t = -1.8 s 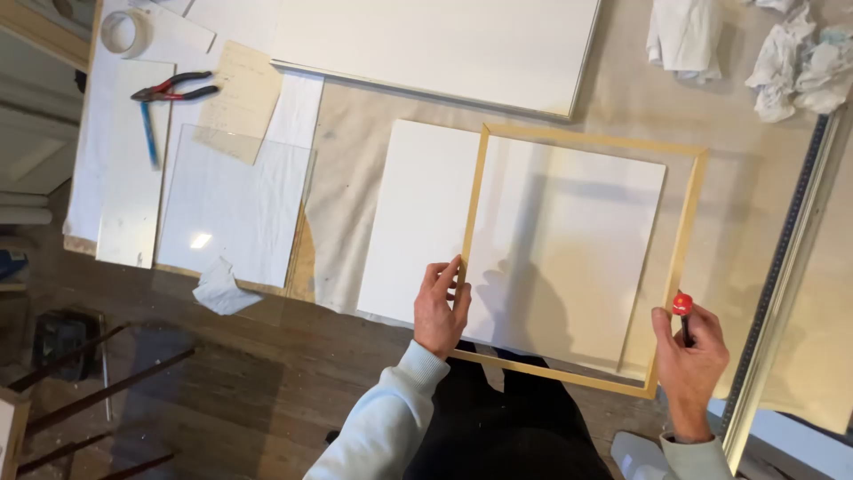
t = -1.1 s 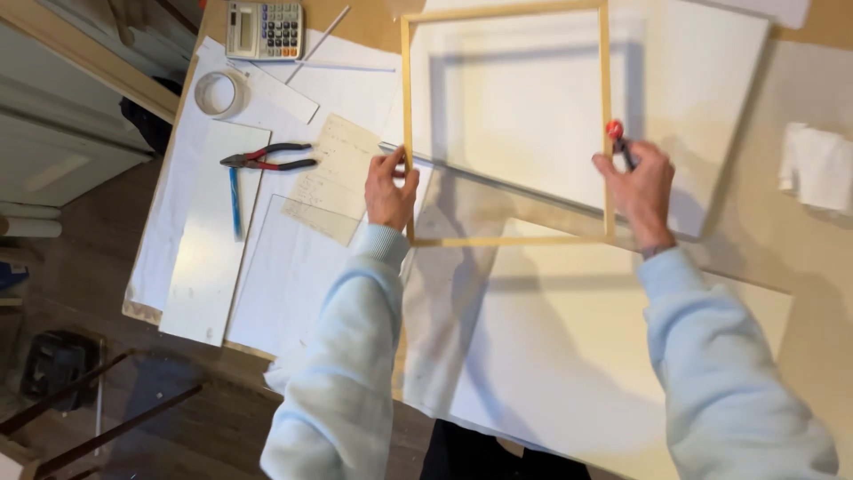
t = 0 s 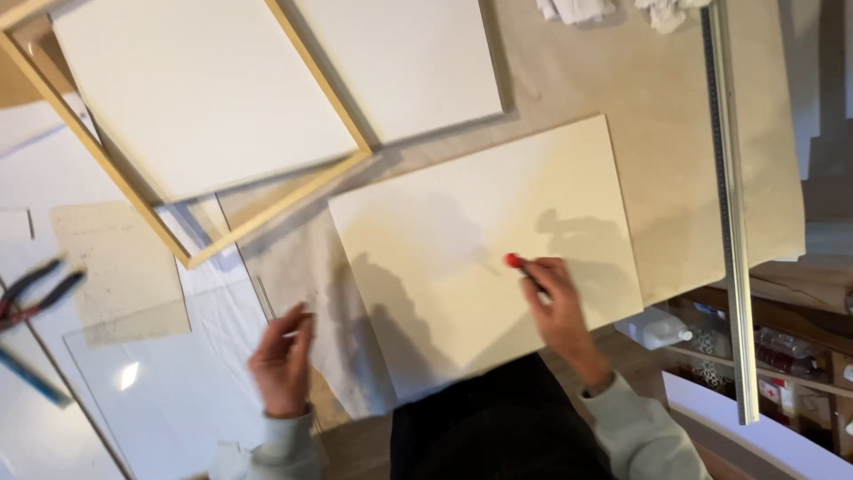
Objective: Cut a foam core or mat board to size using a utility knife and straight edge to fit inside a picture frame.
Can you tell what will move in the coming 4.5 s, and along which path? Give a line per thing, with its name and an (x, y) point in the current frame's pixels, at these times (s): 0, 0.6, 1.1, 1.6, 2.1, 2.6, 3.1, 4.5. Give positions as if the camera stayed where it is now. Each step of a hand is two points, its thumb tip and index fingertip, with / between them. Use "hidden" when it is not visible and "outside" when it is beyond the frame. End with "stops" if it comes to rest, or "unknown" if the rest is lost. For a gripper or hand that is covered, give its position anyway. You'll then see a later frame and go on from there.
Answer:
black pen with red top: (525, 272) (457, 344) (325, 308) (327, 315) (329, 323) stops
crumpled stained paper towels: (670, 13) (670, 13) (670, 13) (670, 13) (670, 13) (670, 13) (670, 13) (768, 11)
wad of folded white paper towels: (576, 9) (576, 9) (576, 9) (576, 9) (576, 9) (576, 9) (576, 9) outside
left hand: (308, 323)/(301, 306) (454, 343)/(450, 325) (335, 304)/(324, 302) (347, 300)/(329, 285) (572, 322)/(561, 319) (564, 264)/(553, 251) (554, 192)/(541, 182) outside
right hand: (523, 279)/(519, 263) (484, 361)/(470, 333) (563, 334)/(552, 324) (586, 391)/(579, 377) (643, 443)/(634, 425) (723, 304)/(734, 276) outside (783, 3)/outside

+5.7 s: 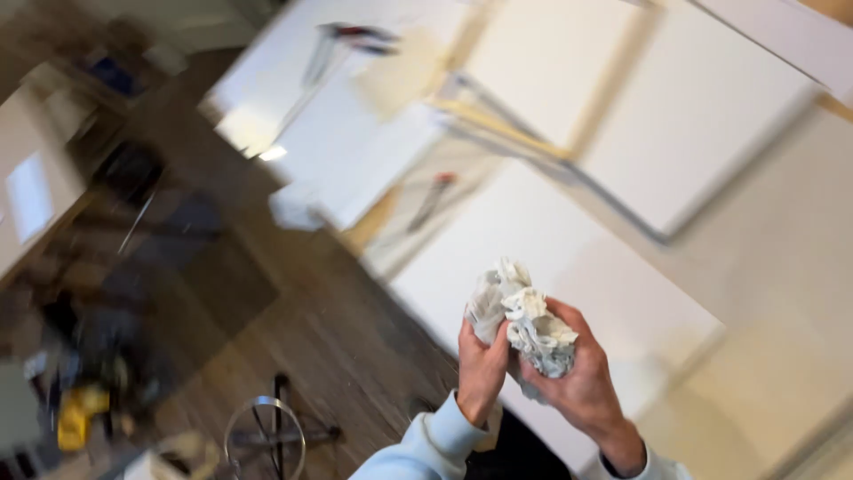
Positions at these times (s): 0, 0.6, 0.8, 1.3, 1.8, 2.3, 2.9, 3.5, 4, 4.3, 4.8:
crumpled stained paper towels: (540, 333) outside outside outside outside outside outside outside outside outside hidden
wad of folded white paper towels: (493, 300) outside outside outside outside outside outside outside outside outside hidden
left hand: (512, 316)/(501, 289) outside outside outside outside outside outside outside outside outside outside
right hand: (521, 358)/(545, 300) outside outside outside outside outside outside outside outside outside outside

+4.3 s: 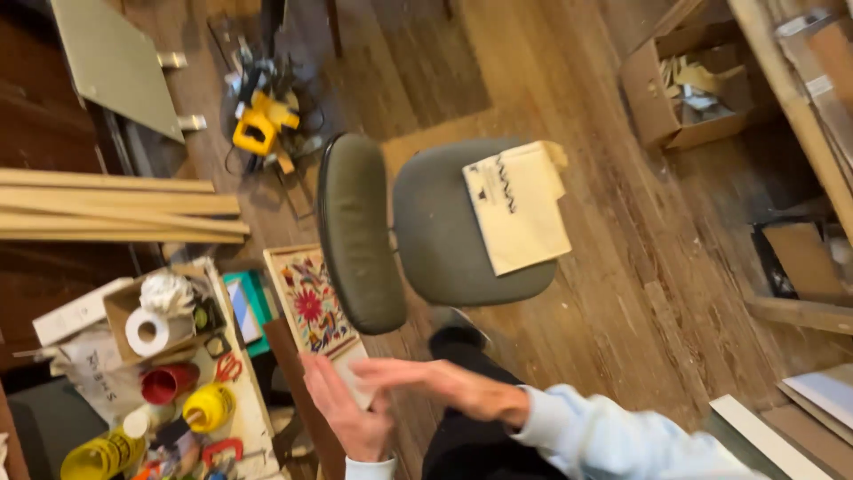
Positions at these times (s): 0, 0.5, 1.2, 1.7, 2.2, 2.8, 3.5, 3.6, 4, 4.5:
left hand: (388, 392)/(332, 359) (691, 258)/(691, 227) (789, 205)/(792, 201) (825, 136)/(810, 136) outside outside outside outside outside outside
right hand: (443, 376)/(369, 377) (774, 280)/(748, 274) outside (737, 367)/(731, 374) (796, 387)/(776, 384) (708, 345)/(691, 345) outside outside outside outside

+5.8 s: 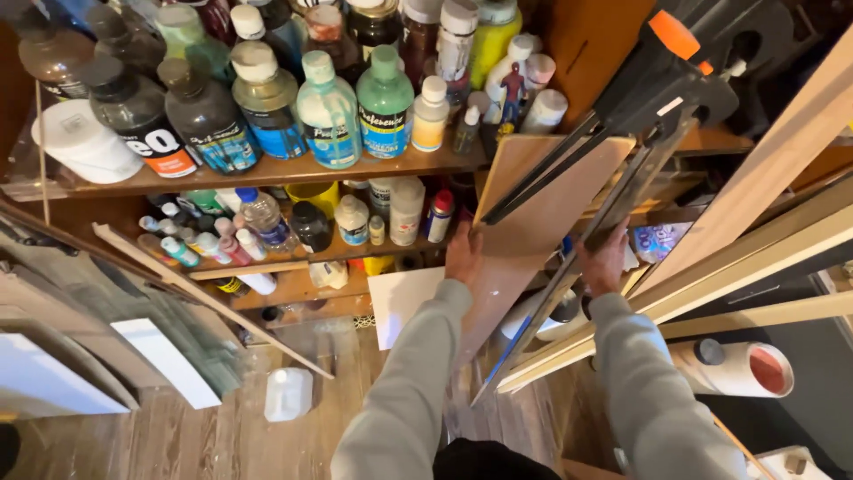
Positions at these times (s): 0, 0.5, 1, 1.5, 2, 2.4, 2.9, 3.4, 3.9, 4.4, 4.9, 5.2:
long brown wooden plank: (526, 227) (502, 236) (464, 233) (370, 306) (346, 406) outside outside (85, 437) outside outside outside outside
long metal bar with black clamps: (593, 240) (586, 257) stops
left hand: (479, 234)/(472, 225) (458, 252)/(451, 244) (423, 287)/(417, 280) (370, 438)/(370, 447) outside unknown
right hand: (573, 242)/(632, 214) (551, 213)/(559, 200) (540, 265)/(535, 269) (461, 372)/(460, 345) (358, 466)/(340, 462) outside outside outside/(226, 466) outside outside outside outside

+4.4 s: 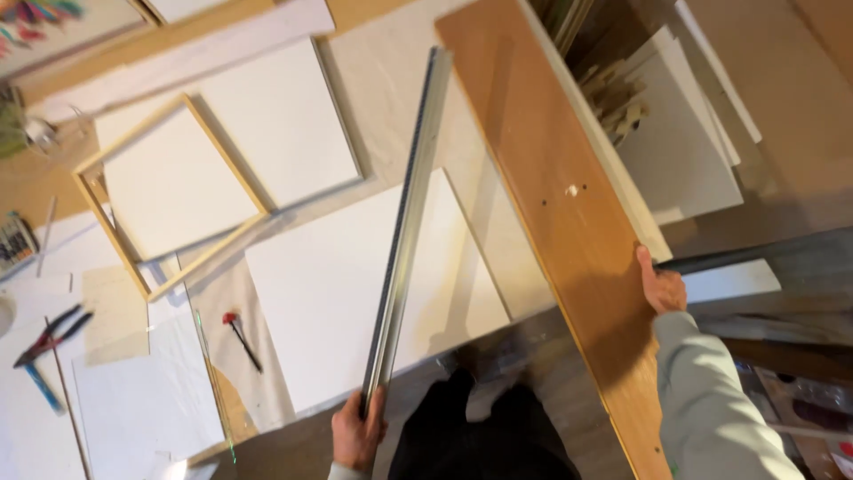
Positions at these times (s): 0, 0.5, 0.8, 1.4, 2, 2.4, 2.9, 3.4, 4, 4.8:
long brown wooden plank: (580, 233) (555, 217) stops
long aluminium ruler with dark scale: (404, 253) (529, 158) (626, 134) (533, 236) (519, 179) (556, 177) stops
spray bottle of blue cleaner: hidden hidden outside outside outside (715, 304) outside outside outside hidden
left hand: (378, 386)/(377, 404) (486, 281)/(480, 297) (554, 151)/(539, 130) outside outside (818, 337)/(823, 264) outside outside outside outside
right hand: (641, 249)/(651, 264) (595, 206)/(606, 190) (606, 169)/(640, 130) (566, 265)/(589, 240) (594, 168)/(628, 143) outside outside outside outside outside

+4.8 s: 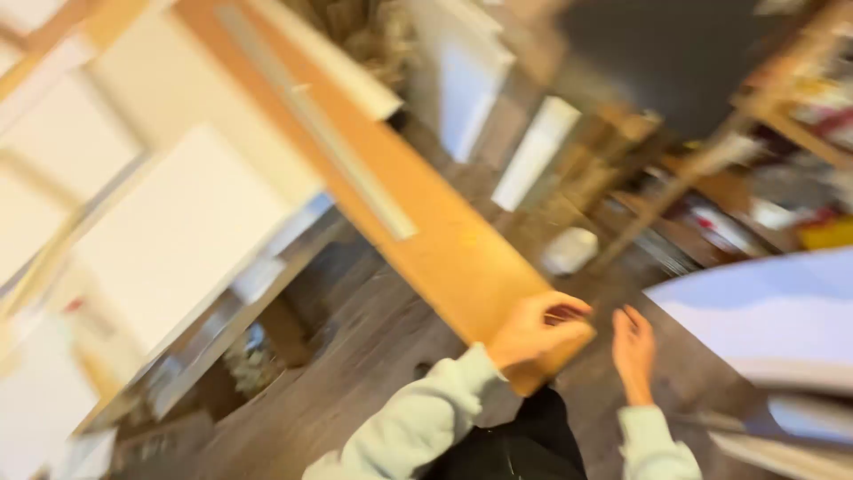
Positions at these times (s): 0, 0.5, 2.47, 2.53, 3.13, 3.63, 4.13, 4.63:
long brown wooden plank: (380, 180) (420, 214) hidden (245, 106) stops
long aluminium ruler with dark scale: (317, 123) (317, 123) (317, 123) (317, 123) (317, 123) (404, 115) (404, 114) (413, 113)
left hand: (574, 327)/(574, 310) (360, 221)/(367, 225) (322, 440)/(330, 435) (303, 437)/(320, 431) (157, 335)/(119, 345) (174, 353)/(154, 366) (182, 342)/(148, 363) (156, 292)/(119, 284)
right hand: (620, 315)/(630, 310) (611, 324)/(599, 325) unknown

